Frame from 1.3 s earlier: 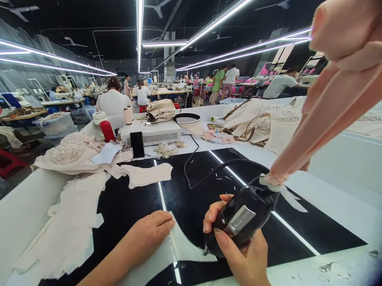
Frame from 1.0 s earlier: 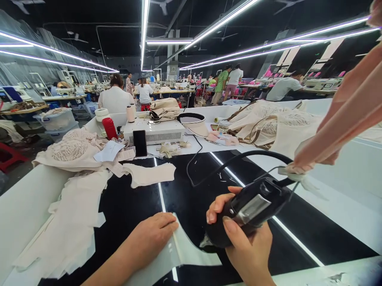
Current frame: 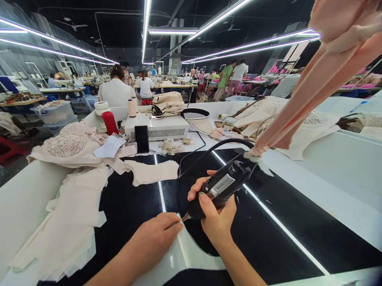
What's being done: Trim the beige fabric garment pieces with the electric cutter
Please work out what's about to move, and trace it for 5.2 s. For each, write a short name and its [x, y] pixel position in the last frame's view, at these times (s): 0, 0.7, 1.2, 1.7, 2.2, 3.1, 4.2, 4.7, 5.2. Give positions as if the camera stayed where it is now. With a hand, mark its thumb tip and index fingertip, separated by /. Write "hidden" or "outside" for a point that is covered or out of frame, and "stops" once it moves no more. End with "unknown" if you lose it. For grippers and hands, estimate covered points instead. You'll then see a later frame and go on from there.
black electric cutter: [220, 188] [232, 199] hidden hidden hidden hidden hidden hidden hidden
beige fabric piece: [176, 254] [174, 254] [178, 257] [178, 256] [177, 256] [176, 257] [165, 250] stops
left hand: [172, 230]/[183, 228] [170, 229]/[184, 229] [180, 238]/[188, 236] [178, 242]/[185, 247] [177, 241]/[185, 245] [178, 242]/[189, 245] [183, 257]/[195, 263] stops
right hand: [196, 188]/[207, 176] [201, 194]/[210, 181] [219, 204]/[227, 189] [210, 203]/[221, 188] [205, 204]/[215, 190] [237, 220]/[245, 201] [243, 232]/[252, 212] [239, 238]/[244, 213] [226, 226]/[237, 207]

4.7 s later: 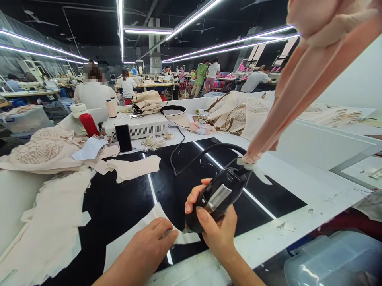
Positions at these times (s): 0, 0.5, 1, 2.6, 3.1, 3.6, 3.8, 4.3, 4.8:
black electric cutter: [216, 199] [213, 196] [202, 190] [222, 166] stops
beige fabric piece: [149, 234] [149, 233] [148, 233] [138, 215] [137, 221] [120, 208] [123, 205] [140, 165] [141, 167]
left hand: [166, 238]/[178, 237] [164, 237]/[178, 236] [166, 236]/[177, 236] [162, 217]/[158, 223] [146, 191]/[147, 190] [128, 183]/[125, 178] [126, 176]/[125, 172] [123, 154]/[122, 152] [123, 159]/[122, 159]
right hand: [197, 202]/[203, 184] [190, 197]/[199, 181] [184, 193]/[192, 178] unknown

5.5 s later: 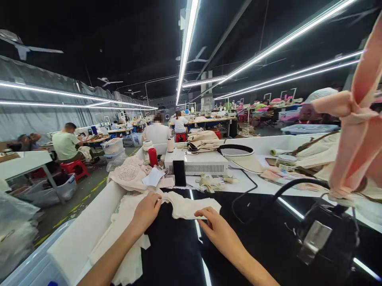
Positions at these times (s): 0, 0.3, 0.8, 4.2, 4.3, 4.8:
beige fabric piece: hidden [130, 229] [128, 232] [190, 276] [185, 256] [201, 278]
left hand: [157, 200]/[160, 200] [127, 209]/[128, 212] [126, 209]/[125, 216] [202, 256]/[194, 257] [199, 257]/[193, 254] outside
right hand: [199, 218]/[193, 218] [188, 240]/[182, 243] [203, 278]/[190, 278] outside [220, 276]/[210, 276] [232, 254]/[214, 246]

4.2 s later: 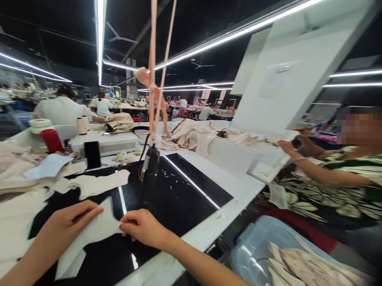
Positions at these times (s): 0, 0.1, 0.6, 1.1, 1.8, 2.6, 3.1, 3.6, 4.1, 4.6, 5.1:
black electric cutter: [151, 164] [151, 164] [151, 164] [151, 164] [151, 164] [153, 162] [121, 186] [115, 189] stops
beige fabric piece: [95, 232] [91, 220] [111, 229] [108, 230] [99, 235] [102, 234] [103, 235] [104, 237] stops
left hand: [103, 208]/[99, 214] [97, 210]/[96, 212] [118, 250]/[111, 247] [113, 247]/[106, 249] [93, 244]/[107, 241] [128, 242]/[126, 253] [125, 245]/[126, 251] [126, 246]/[128, 249] [127, 241]/[127, 240] [124, 239]/[129, 245] [126, 252]/[128, 247]
right hand: [121, 228]/[118, 233] [123, 216]/[116, 220] [135, 198]/[123, 200] [130, 216]/[116, 222] [139, 222]/[118, 229] [147, 175]/[153, 167] [137, 205]/[142, 190] [132, 209]/[138, 191] stops

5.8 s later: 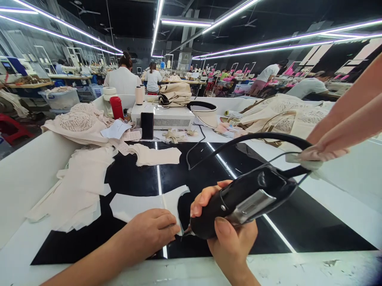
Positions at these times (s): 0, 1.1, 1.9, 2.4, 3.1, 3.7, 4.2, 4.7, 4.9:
black electric cutter: [242, 203] [231, 202] [235, 203] [250, 175] [234, 174] [233, 173] [233, 175] [231, 173] [239, 170]
beige fabric piece: [150, 206] [149, 207] [151, 209] [154, 216] [147, 213] stops
left hand: [176, 233]/[179, 233] [173, 234]/[180, 232] [174, 239]/[179, 232] [183, 227]/[188, 228] [183, 213]/[191, 209] [184, 211]/[189, 205] [184, 213]/[189, 206] [190, 219]/[192, 213] [188, 218]/[190, 213]
right hand: [217, 212]/[220, 186] [206, 206]/[211, 189] [210, 210]/[215, 192] [226, 176]/[236, 173] [215, 177]/[223, 174] [215, 175]/[221, 172] [214, 178]/[220, 174] [213, 176]/[220, 173] [218, 174]/[226, 171]

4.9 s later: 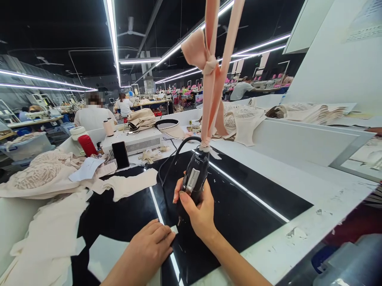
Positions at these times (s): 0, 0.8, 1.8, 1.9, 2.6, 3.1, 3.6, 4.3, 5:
black electric cutter: [195, 178] [191, 180] [189, 179] [189, 179] [190, 177] [189, 178] [186, 178] [189, 181] [196, 187]
left hand: [174, 242]/[175, 235] [172, 240]/[175, 236] [171, 240]/[175, 234] [170, 239]/[174, 234] [165, 237]/[172, 231] [163, 241]/[172, 231] [164, 239]/[173, 231] [162, 239]/[172, 232] [157, 244]/[167, 241]

